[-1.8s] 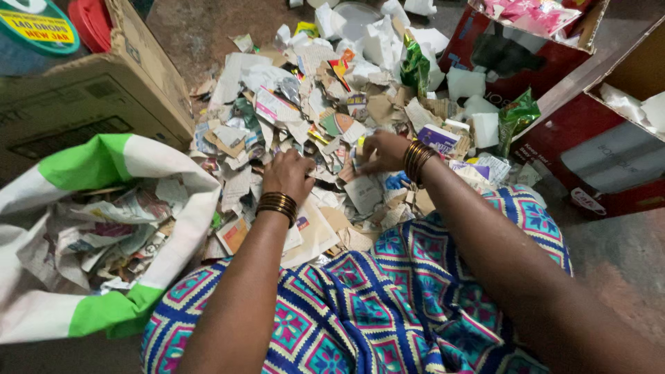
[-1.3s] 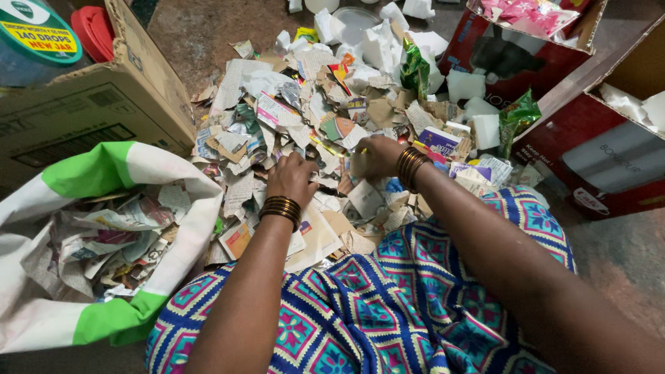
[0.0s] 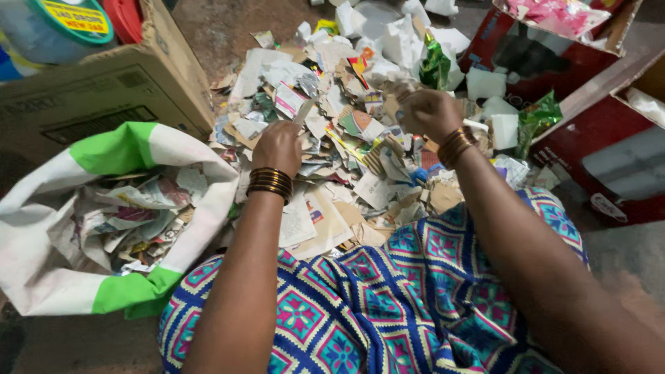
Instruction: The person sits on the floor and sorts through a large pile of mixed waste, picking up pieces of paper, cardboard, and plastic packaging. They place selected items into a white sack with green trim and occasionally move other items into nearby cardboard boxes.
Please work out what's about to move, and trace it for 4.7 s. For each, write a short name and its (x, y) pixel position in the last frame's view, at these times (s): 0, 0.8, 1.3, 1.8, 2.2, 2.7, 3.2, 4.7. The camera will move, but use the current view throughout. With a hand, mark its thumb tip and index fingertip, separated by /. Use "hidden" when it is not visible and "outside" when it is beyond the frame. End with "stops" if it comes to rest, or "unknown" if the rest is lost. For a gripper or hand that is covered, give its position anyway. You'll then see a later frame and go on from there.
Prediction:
grey paper strip: (303, 112) (295, 121) (337, 149) (301, 115) (129, 102) (74, 201) hidden hidden
bunch of brown cardboard scraps: (400, 102) (387, 155) (409, 126) (400, 131) (351, 133) (110, 147) hidden hidden
left hand: (297, 140)/(299, 132) (300, 146)/(295, 142) (316, 167)/(328, 151) (301, 142)/(301, 142) (154, 144)/(137, 120) (98, 227)/(101, 215) (151, 259)/(138, 235) (364, 44)/(359, 36)
right hand: (416, 112)/(412, 100) (384, 157)/(388, 151) (416, 130)/(411, 116) (399, 137)/(403, 130) (353, 131)/(360, 106) (137, 173)/(124, 152) (160, 226)/(147, 220) (386, 19)/(383, 17)

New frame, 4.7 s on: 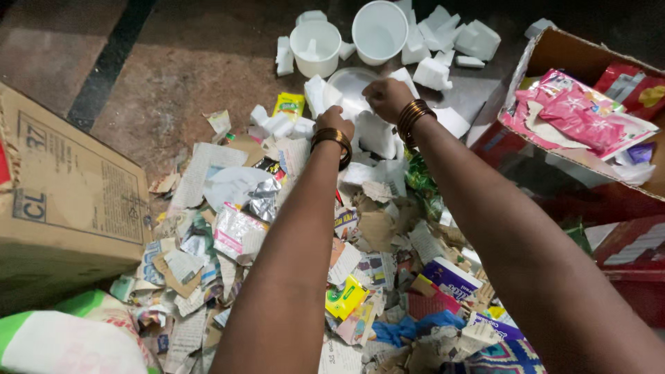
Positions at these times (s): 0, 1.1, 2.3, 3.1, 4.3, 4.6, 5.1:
round clear plastic lid: (352, 88) outside outside stops
white foam piece: hidden hidden hidden (322, 137) (490, 167) outside hidden
white foam piece: hidden hidden hidden (384, 139) (639, 187) outside hidden
left hand: (345, 120)/(339, 109) outside outside (335, 154)/(337, 143) (488, 179)/(486, 164) outside (486, 177)/(474, 163)
right hand: (370, 97)/(367, 93) outside (185, 169)/(148, 153) (394, 143)/(387, 117) (655, 206)/outside outside outside

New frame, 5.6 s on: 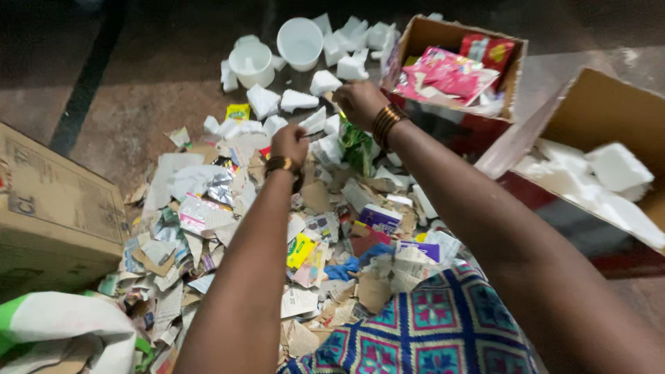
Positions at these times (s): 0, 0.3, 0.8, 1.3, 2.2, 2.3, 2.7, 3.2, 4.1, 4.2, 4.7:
white foam chunk: hidden (329, 132) (315, 139) (349, 95) hidden hidden hidden hidden hidden hidden hidden
flat white foam block: hidden hidden (345, 126) (427, 100) hidden hidden hidden hidden hidden hidden hidden
white foam piece: hidden hidden hidden hidden hidden hidden (321, 146) (313, 143) (482, 57) (522, 69) hidden
white foam piece: hidden hidden hidden hidden hidden hidden (330, 122) (324, 130) (550, 60) (595, 71) hidden
left hand: (307, 139)/(303, 134) (339, 148)/(326, 131) (315, 137)/(308, 129) (346, 86)/(324, 71) (367, 119)/(362, 109) (320, 126)/(314, 119) (305, 143)/(298, 136) (319, 154)/(303, 141) (498, 65)/(462, 44) (538, 84)/(491, 66) (516, 136)/(501, 118)
right hand: (339, 101)/(335, 100) (335, 111)/(339, 121) (349, 138)/(354, 122) (437, 92)/(443, 73) (553, 93)/(549, 92) (500, 96)/(496, 92) (347, 123)/(345, 118) (327, 132)/(319, 119) (553, 54)/(558, 27) (595, 64)/(603, 40) (639, 100)/(641, 84)

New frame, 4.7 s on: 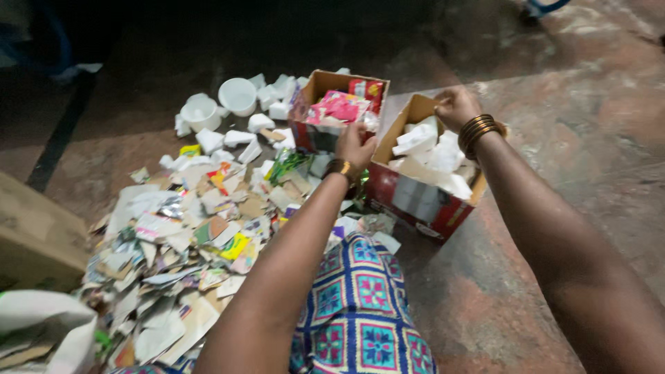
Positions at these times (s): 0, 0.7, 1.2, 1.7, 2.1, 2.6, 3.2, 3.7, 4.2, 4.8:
thin white foam slab: hidden hidden hidden hidden hidden hidden (284, 174) (273, 169) (279, 129) hidden
small white foam chunk: hidden hidden hidden (309, 186) (303, 177) (302, 169) (300, 178) (295, 169) (300, 120) hidden
shiny green wrapper: (288, 163) (288, 163) (288, 163) (259, 157) stops
left hand: (375, 138)/(365, 128) (233, 180)/(229, 176) (265, 170)/(268, 163) (279, 173)/(281, 172) (286, 165)/(289, 160) (282, 176)/(282, 175) (287, 187)/(276, 167) (277, 173)/(260, 163) (285, 131)/(263, 125) (392, 115)/(373, 102)
right hand: (438, 109)/(439, 100) (295, 147)/(292, 144) (315, 164)/(313, 160) (317, 171)/(312, 166) (308, 189)/(306, 169) (303, 181)/(300, 165) (300, 188)/(299, 169) (301, 175)/(300, 162) (307, 128)/(311, 109) (431, 107)/(441, 95)

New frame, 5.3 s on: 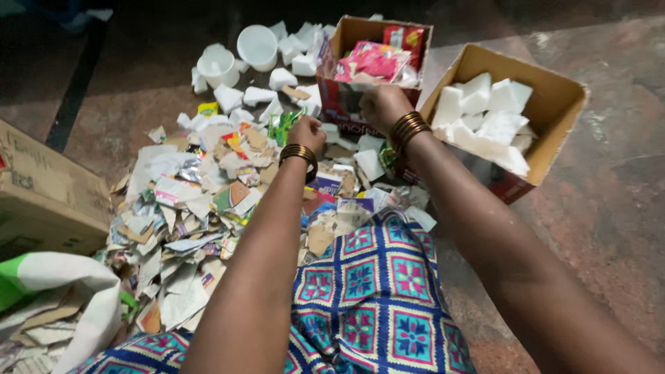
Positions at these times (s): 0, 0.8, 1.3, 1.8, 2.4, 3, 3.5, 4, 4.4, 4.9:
large yellow food packet: (257, 219) (257, 219) (257, 219) (257, 219) (257, 219) (257, 219) (263, 211) (273, 170) (297, 168) (297, 168)
square white foam block: (329, 132) (331, 132) (326, 110) (420, 59) hidden hidden hidden hidden hidden hidden
small white foam piece: hidden hidden (345, 113) (449, 66) hidden hidden hidden hidden hidden hidden
bunch of printed paper scraps: hidden hidden hidden hidden hidden (181, 247) (181, 247) (181, 247) (181, 247) (203, 229)
left hand: (323, 130)/(318, 124) (321, 135)/(322, 124) (320, 119)/(309, 108) (405, 67)/(395, 54) (351, 122)/(344, 107) (185, 238)/(183, 230) (212, 242)/(204, 233) (219, 236)/(206, 228) (227, 254)/(216, 236) (212, 241)/(213, 237)
right hand: (367, 109)/(366, 107) (347, 139)/(351, 137) (351, 120)/(356, 117) (451, 73)/(465, 67) (451, 89)/(466, 84) (277, 205)/(276, 201) (270, 219)/(276, 198) (287, 168)/(292, 158) (259, 201)/(252, 183) (257, 198)/(261, 186)

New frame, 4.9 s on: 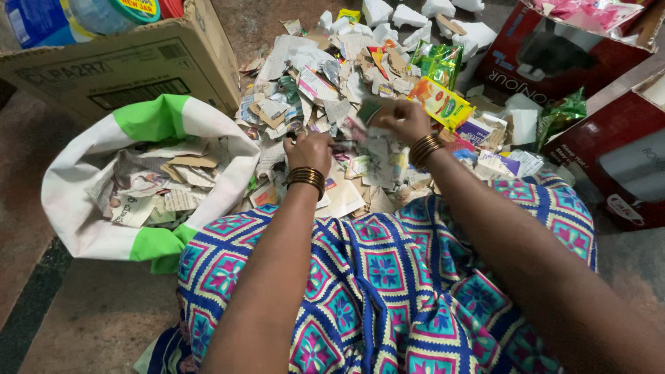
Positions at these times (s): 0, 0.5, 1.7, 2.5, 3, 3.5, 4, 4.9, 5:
white sack with green trim: (149, 182) (149, 182) (149, 182) (196, 169) (190, 166) (195, 180) (197, 168) (192, 154) (195, 157)
bunch of printed paper scraps: (374, 125) (374, 152) (341, 132) (41, 211) hidden hidden hidden hidden hidden
small yellow sachet: hidden (314, 108) (221, 70) outside stops
left hand: (327, 146)/(329, 143) (298, 127)/(305, 104) (243, 97)/(241, 83) (138, 227)/(119, 229) (104, 248)/(68, 237) (14, 137)/(46, 150) (79, 131)/(66, 122) (143, 212)/(143, 209) (135, 212)/(138, 209)
right hand: (383, 120)/(388, 109) (379, 146)/(378, 141) (361, 121)/(354, 102) (176, 223)/(125, 200) (186, 213)/(149, 196) (171, 120)/(172, 113) (203, 103)/(201, 95) (186, 201)/(142, 190) (190, 200)/(158, 189)

